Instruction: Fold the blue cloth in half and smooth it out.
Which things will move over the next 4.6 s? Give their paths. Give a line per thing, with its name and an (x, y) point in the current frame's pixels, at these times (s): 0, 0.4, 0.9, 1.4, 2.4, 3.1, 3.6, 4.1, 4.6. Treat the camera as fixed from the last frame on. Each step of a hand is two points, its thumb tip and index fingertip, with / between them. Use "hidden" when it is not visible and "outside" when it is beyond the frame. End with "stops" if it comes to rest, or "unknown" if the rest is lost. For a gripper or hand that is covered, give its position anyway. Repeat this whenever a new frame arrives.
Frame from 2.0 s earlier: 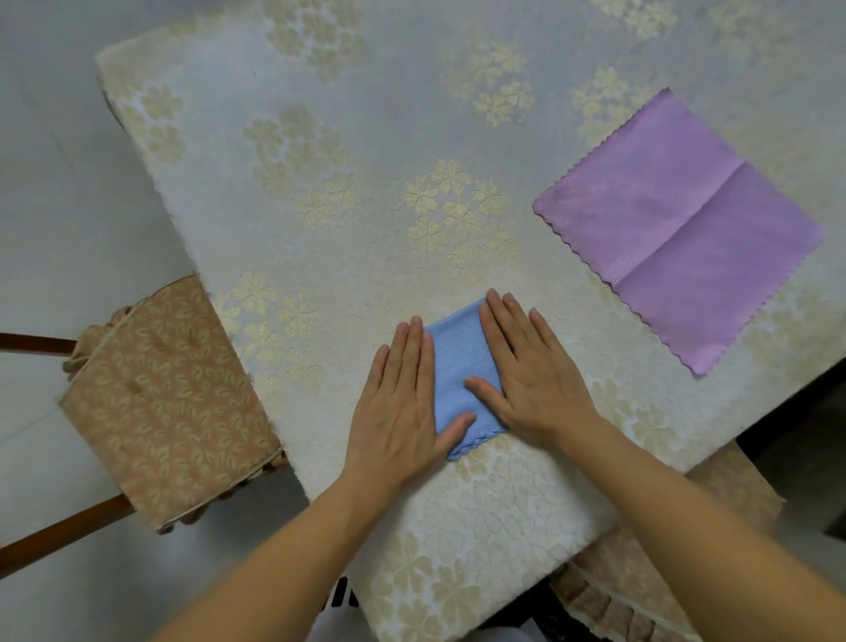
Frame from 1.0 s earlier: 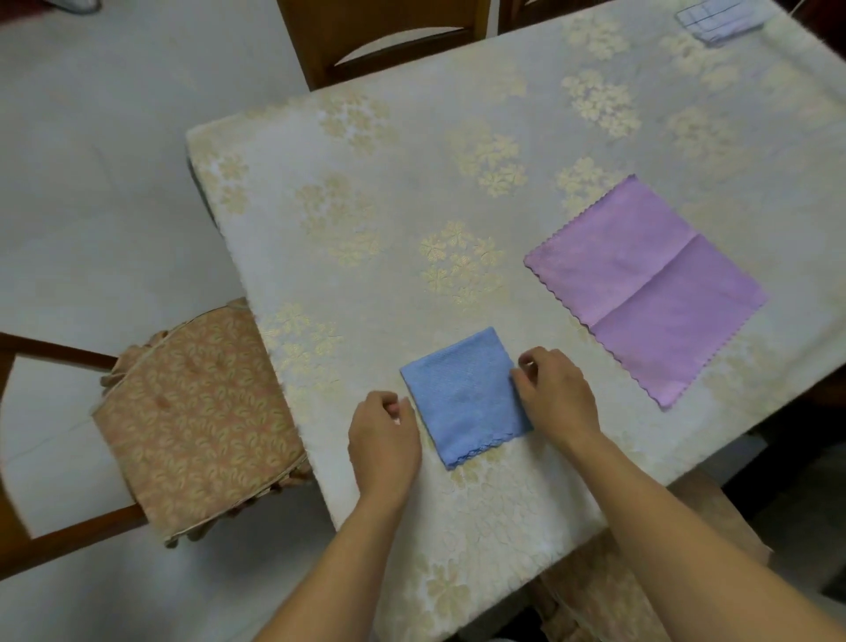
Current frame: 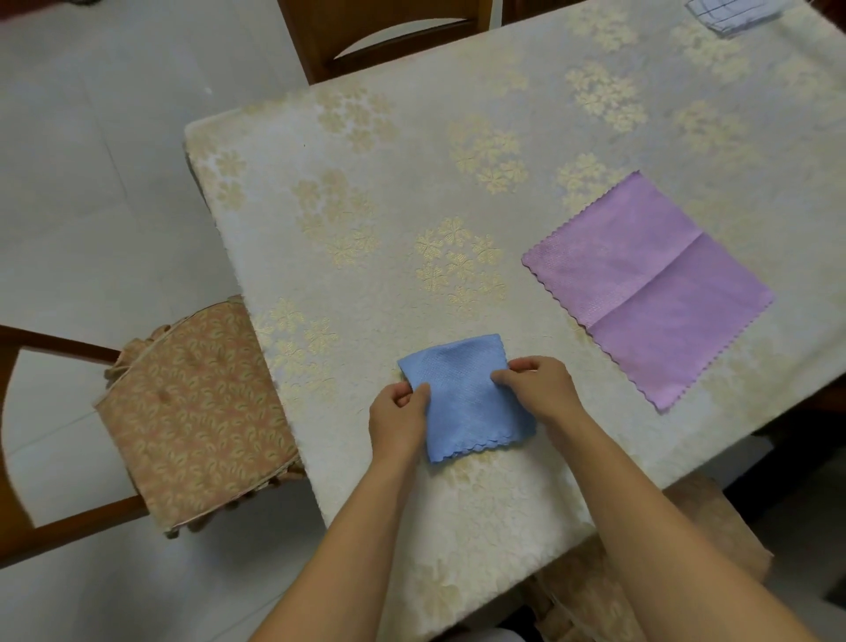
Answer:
blue cloth: (465, 396) (421, 383) (354, 388) (277, 508) outside outside outside outside outside
left hand: (423, 388)/(422, 403) (368, 366)/(379, 389) (295, 354)/(302, 379) (192, 486)/(216, 503) outside outside outside outside outside
right hand: (494, 374)/(503, 378) (465, 353)/(473, 376) (406, 341)/(408, 359) (327, 428)/(329, 445) outside outside outside outside outside

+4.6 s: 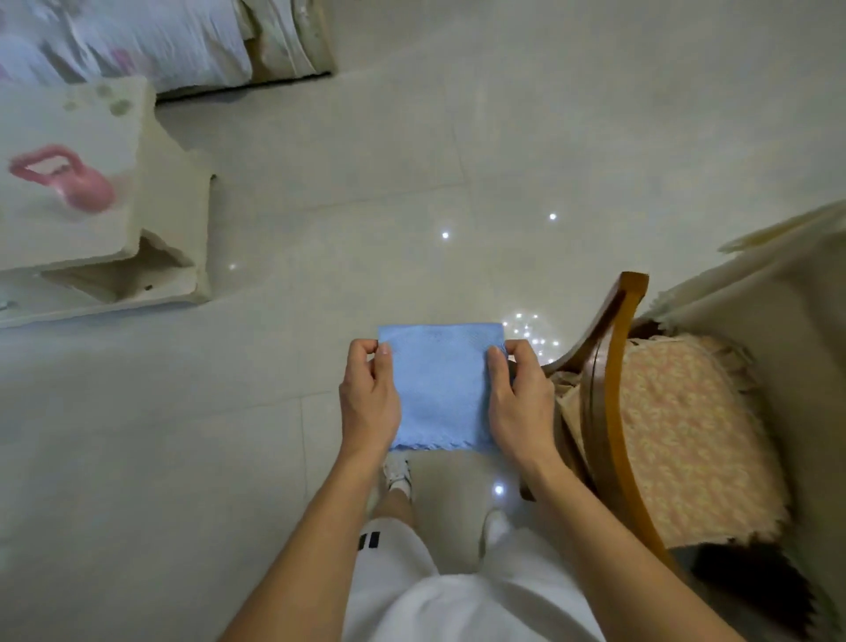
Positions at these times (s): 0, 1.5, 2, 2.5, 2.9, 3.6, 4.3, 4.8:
blue cloth: (443, 385) (596, 101) (703, 73) outside outside outside outside outside
left hand: (380, 347)/(385, 363) (584, 49)/(574, 66) (704, 26)/(692, 37) outside outside outside outside outside
right hand: (494, 351)/(491, 364) (648, 107)/(641, 113) (753, 90)/(741, 100) (837, 17)/(827, 24) outside outside outside outside

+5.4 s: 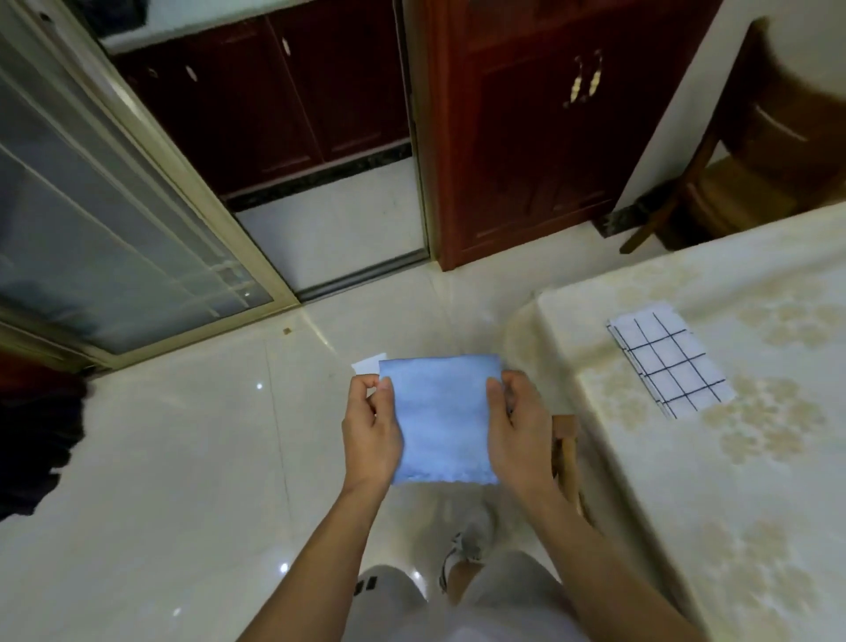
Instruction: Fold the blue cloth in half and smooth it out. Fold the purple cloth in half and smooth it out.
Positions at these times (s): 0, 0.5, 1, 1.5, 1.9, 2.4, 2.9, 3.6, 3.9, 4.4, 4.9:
blue cloth: (442, 418) (556, 332) (658, 327) (704, 338) (696, 349) (680, 351) (692, 356) stops
left hand: (383, 380)/(388, 398) (518, 282)/(516, 298) (647, 277)/(644, 282) (704, 294)/(697, 293) (694, 309)/(688, 306) (676, 313)/(668, 307) (719, 306)/(724, 293) outside outside outside outside
right hand: (494, 385)/(494, 397) (620, 320)/(606, 332) (717, 339)/(705, 347) (759, 366)/(756, 370) (740, 373)/(736, 385) (725, 379)/(721, 388) (762, 380)/(787, 396) outside outside outside outside

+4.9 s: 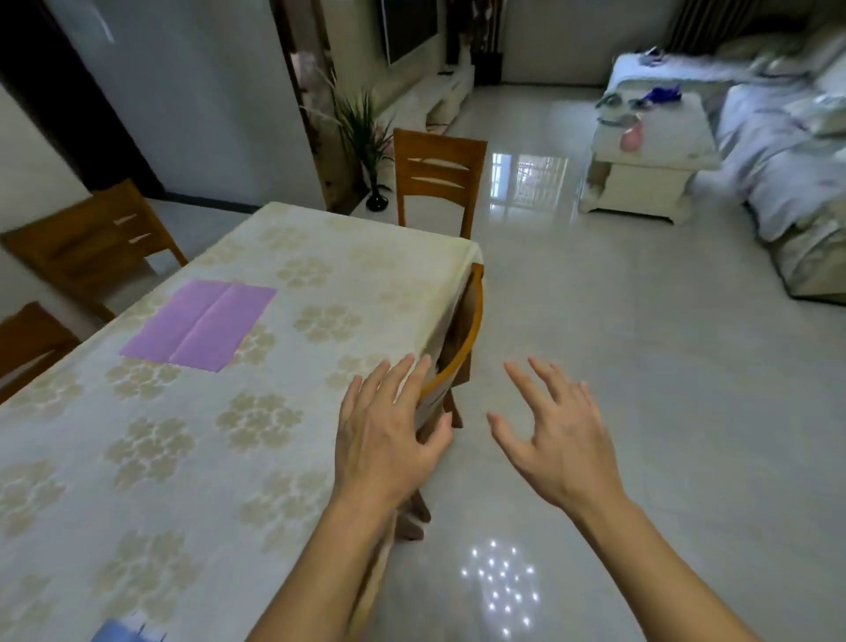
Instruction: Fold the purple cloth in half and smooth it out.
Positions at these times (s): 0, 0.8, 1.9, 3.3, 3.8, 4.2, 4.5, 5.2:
left hand: (445, 414)/(424, 359) (669, 352)/(645, 308) (619, 196)/(609, 178) (626, 108)/(612, 104) (586, 86)/(573, 87) (569, 83)/(558, 82) (559, 71)/(548, 68) (516, 67)/(502, 69)
right hand: (494, 414)/(510, 364) (741, 364)/(740, 333) (649, 204)/(660, 196) (640, 109)/(641, 108) (599, 89)/(601, 89) (581, 85)/(582, 85) (569, 73)/(568, 72) (524, 66)/(515, 65)

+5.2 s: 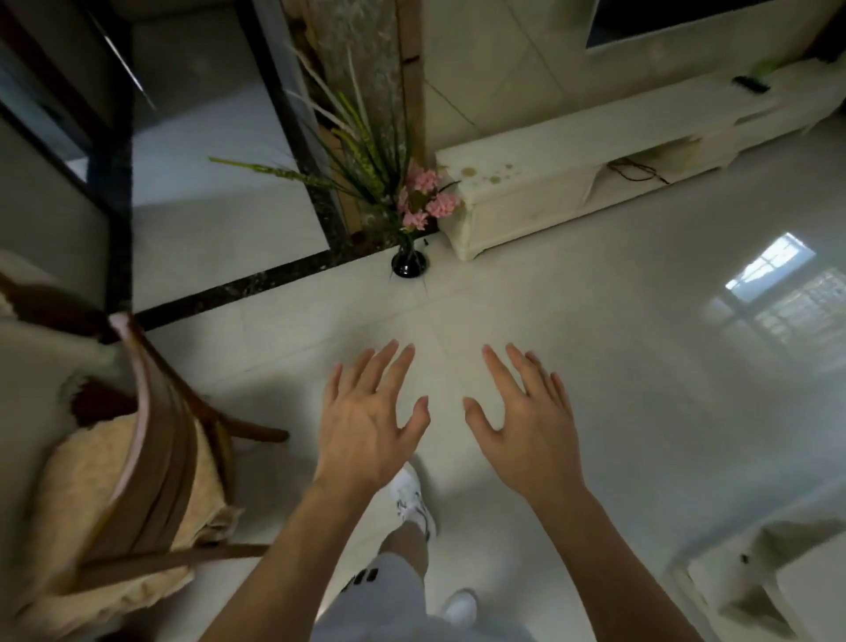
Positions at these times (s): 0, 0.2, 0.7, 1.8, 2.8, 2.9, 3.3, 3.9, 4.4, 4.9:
left hand: (421, 397)/(404, 352) (375, 352)/(357, 318) (290, 233)/(269, 211) (157, 114)/(131, 113) outside outside outside outside outside outside
right hand: (473, 401)/(491, 352) (420, 352)/(434, 309) (329, 228)/(338, 202) (193, 110)/(187, 96) outside outside outside outside outside outside

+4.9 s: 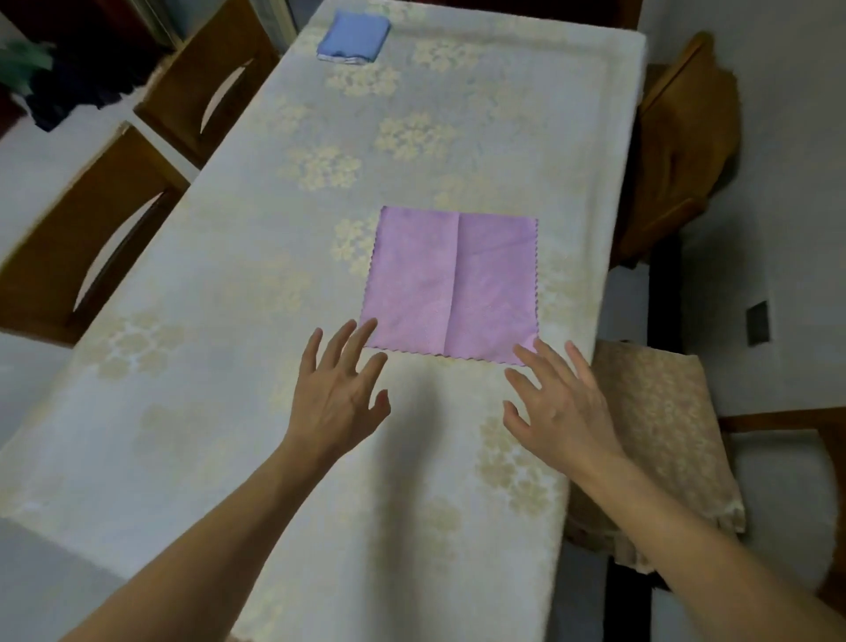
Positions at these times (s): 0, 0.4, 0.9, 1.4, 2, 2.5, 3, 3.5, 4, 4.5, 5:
purple cloth: (452, 281) (452, 281) (450, 281) (450, 279) (439, 345) (427, 484) (427, 442) (430, 421) (426, 414) (423, 406) (417, 400)
left hand: (377, 393)/(370, 363) (384, 351)/(386, 337) (396, 346)/(396, 334) (386, 339)/(383, 319) (359, 413)/(353, 405) (338, 574)/(327, 577) (330, 440)/(326, 445) (344, 391)/(337, 397) (343, 385)/(340, 385) (335, 379)/(333, 371) (408, 402)/(402, 362)
right hand: (516, 400)/(521, 379) (495, 351)/(495, 349) (488, 349)/(492, 356) (504, 340)/(506, 345) (521, 416)/(527, 432) (549, 549)/(551, 562) (542, 431)/(537, 434) (523, 381)/(520, 384) (514, 377)/(511, 378) (507, 366)/(505, 366) (436, 396)/(458, 352)

